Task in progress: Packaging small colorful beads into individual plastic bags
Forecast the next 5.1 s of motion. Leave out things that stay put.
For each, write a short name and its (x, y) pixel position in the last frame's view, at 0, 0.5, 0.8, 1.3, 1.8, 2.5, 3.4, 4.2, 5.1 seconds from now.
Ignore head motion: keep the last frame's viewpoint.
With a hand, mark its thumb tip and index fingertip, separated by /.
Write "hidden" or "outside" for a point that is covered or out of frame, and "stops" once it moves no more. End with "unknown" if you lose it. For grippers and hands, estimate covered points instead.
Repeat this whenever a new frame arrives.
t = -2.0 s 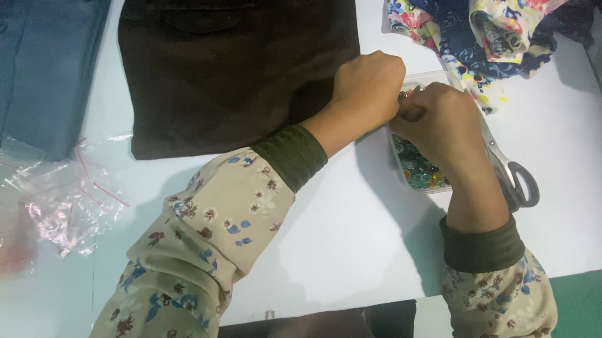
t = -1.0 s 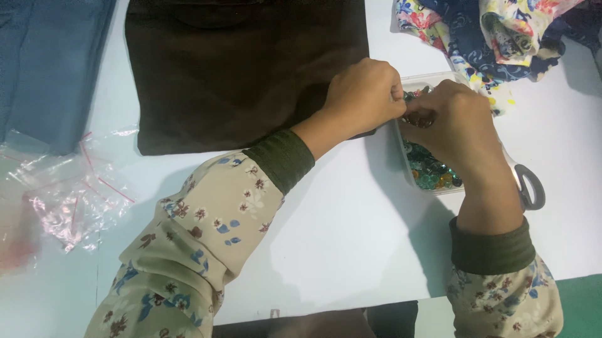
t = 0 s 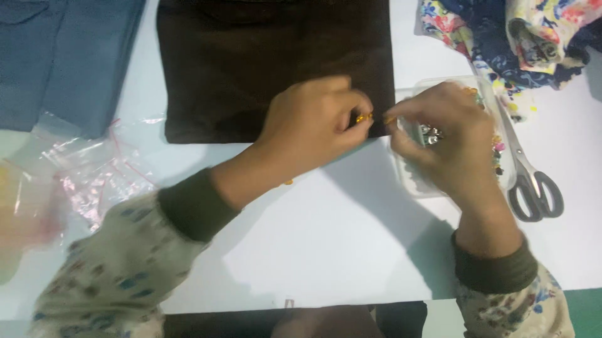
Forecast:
small clear zip bag: hidden hidden hidden hidden (83, 166) (45, 200) (199, 148) (197, 176) (194, 159)
orange bead: (389, 119) (288, 192) stops
orange bead: (362, 118) (274, 204) (277, 182) (278, 193) stops
left hand: (364, 121)/(362, 123) (262, 207)/(262, 201) (256, 209)/(253, 197) (105, 214)/(87, 192) (71, 173)/(77, 165) outside/(7, 163) (203, 134)/(187, 134) (205, 181)/(215, 145) (216, 171)/(205, 137)
right hand: (391, 125)/(389, 117) (287, 197)/(280, 192) (280, 201)/(272, 192) (145, 248)/(127, 252) (99, 163)/(72, 152) (73, 192)/(86, 196) (223, 141)/(229, 111) (220, 159)/(216, 161) (256, 159)/(253, 160)

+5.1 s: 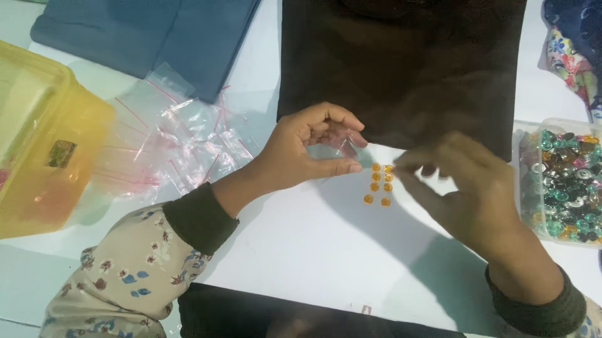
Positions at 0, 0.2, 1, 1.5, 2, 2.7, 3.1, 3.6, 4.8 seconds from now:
small clear zip bag: (337, 152) (339, 158) (357, 184) (342, 152) (361, 186) (344, 158) (351, 170) (348, 159) (349, 160)
orange bead: (369, 199) (369, 199) (376, 187) hidden hidden hidden hidden hidden hidden
orange bead: (374, 187) (374, 187) hidden hidden (389, 189) hidden hidden hidden hidden
left hand: (358, 170)/(357, 132) (359, 181)/(362, 137) (378, 215)/(390, 136) (364, 173)/(358, 98) (381, 215)/(390, 140) (367, 181)/(366, 112) (375, 195)/(378, 124) (371, 183)/(370, 115) (371, 182)/(369, 114)
right hand: (397, 166)/(399, 168) (383, 205)/(385, 204) (388, 197)/(392, 176) (368, 205)/(361, 197) (394, 196)/(402, 195) (374, 191)/(371, 186) (400, 183)/(403, 185) (394, 187)/(390, 180) (402, 173)/(395, 166)

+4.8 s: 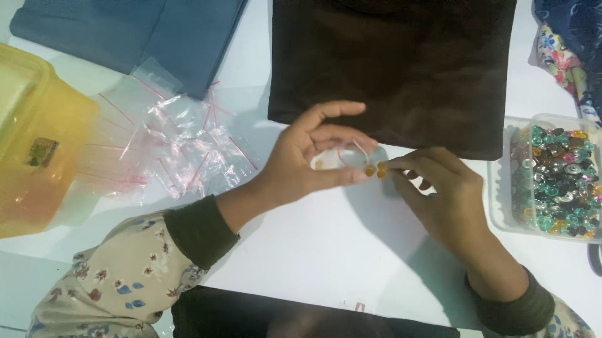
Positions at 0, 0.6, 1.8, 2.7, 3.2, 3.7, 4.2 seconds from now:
small clear zip bag: (340, 158) (335, 150) (338, 155) (338, 150) (344, 158) (358, 172) (336, 144)
orange bead: (382, 165) (382, 165) (397, 161) hidden hidden hidden hidden
orange bead: (369, 166) (369, 166) (369, 166) (369, 166) (388, 171) hidden hidden
left hand: (363, 179)/(361, 111) (361, 173)/(354, 104) (364, 177)/(359, 109) (361, 170)/(355, 103) (367, 179)/(363, 112) (371, 198)/(376, 127) (354, 152)/(344, 92)
right hand: (395, 171)/(388, 164) (388, 174)/(393, 167) (395, 162)/(399, 157) (368, 181)/(368, 168) (388, 175)/(393, 171) (402, 169)/(400, 164) (368, 175)/(361, 166)

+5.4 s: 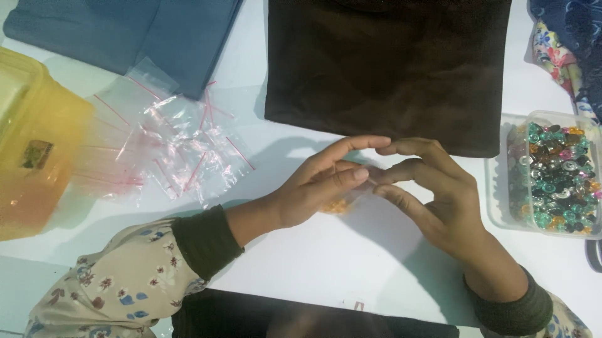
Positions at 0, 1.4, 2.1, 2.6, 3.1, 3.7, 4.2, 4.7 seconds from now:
small clear zip bag: (346, 192) (75, 224) outside (6, 165) (35, 172) outside hidden hidden
left hand: (363, 174)/(387, 143) (67, 201)/(69, 180) outside outside (3, 199)/(12, 199) outside (364, 179)/(368, 180) (549, 148)/(557, 155)
right hand: (382, 190)/(379, 180) (154, 195)/(140, 149) outside (56, 151)/(30, 129) (63, 174)/(55, 153) (3, 135)/(3, 120) (410, 167)/(411, 153) outside

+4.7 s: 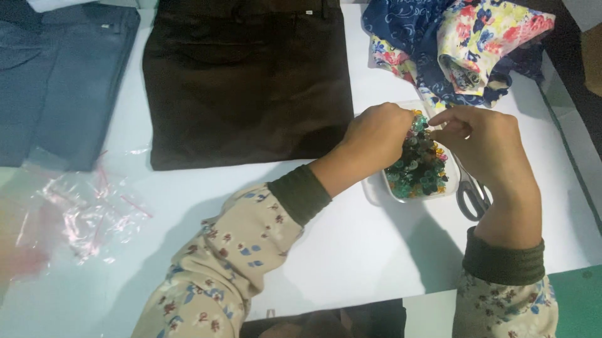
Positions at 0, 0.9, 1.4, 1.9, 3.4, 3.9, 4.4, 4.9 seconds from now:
left hand: (389, 134)/(397, 137) (381, 140)/(396, 146) (381, 145)/(406, 143) (391, 150)/(410, 150) (390, 184)/(397, 180) (403, 197)/(399, 179) (372, 161)/(365, 160) (255, 197)/(251, 195)
right hand: (435, 138)/(433, 126) (434, 160)/(429, 146) (432, 187)/(419, 186) (425, 185)/(426, 186) (419, 197)/(422, 185) (419, 196)/(419, 184) (391, 148)/(392, 147) (270, 194)/(264, 187)

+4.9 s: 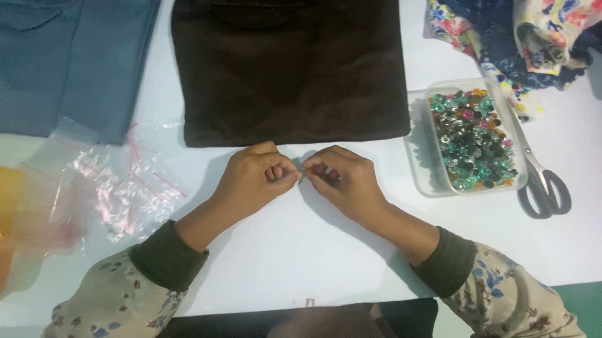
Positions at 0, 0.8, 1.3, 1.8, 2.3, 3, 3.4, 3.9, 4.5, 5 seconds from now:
orange bead: hidden hidden hidden hidden hidden hidden hidden (325, 210) (290, 211) hidden
orange bead: hidden hidden hidden hidden hidden hidden hidden (371, 205) (321, 189) (283, 177)
left hand: (294, 177)/(290, 175) (291, 173)/(291, 173) (293, 178)/(295, 176) (444, 185)/(448, 182) (457, 176)/(460, 171) (475, 192)/(452, 175) (442, 178)/(432, 178) (309, 199)/(307, 195) (283, 214)/(285, 181) (277, 186)/(275, 178)
right hand: (311, 175)/(306, 167) (303, 175)/(301, 167) (307, 182)/(309, 174) (457, 160)/(464, 147) (490, 183)/(486, 187) (483, 185)/(479, 193) (495, 186)/(494, 183) (371, 217)/(366, 203) (304, 192)/(302, 183) (287, 176)/(280, 167)

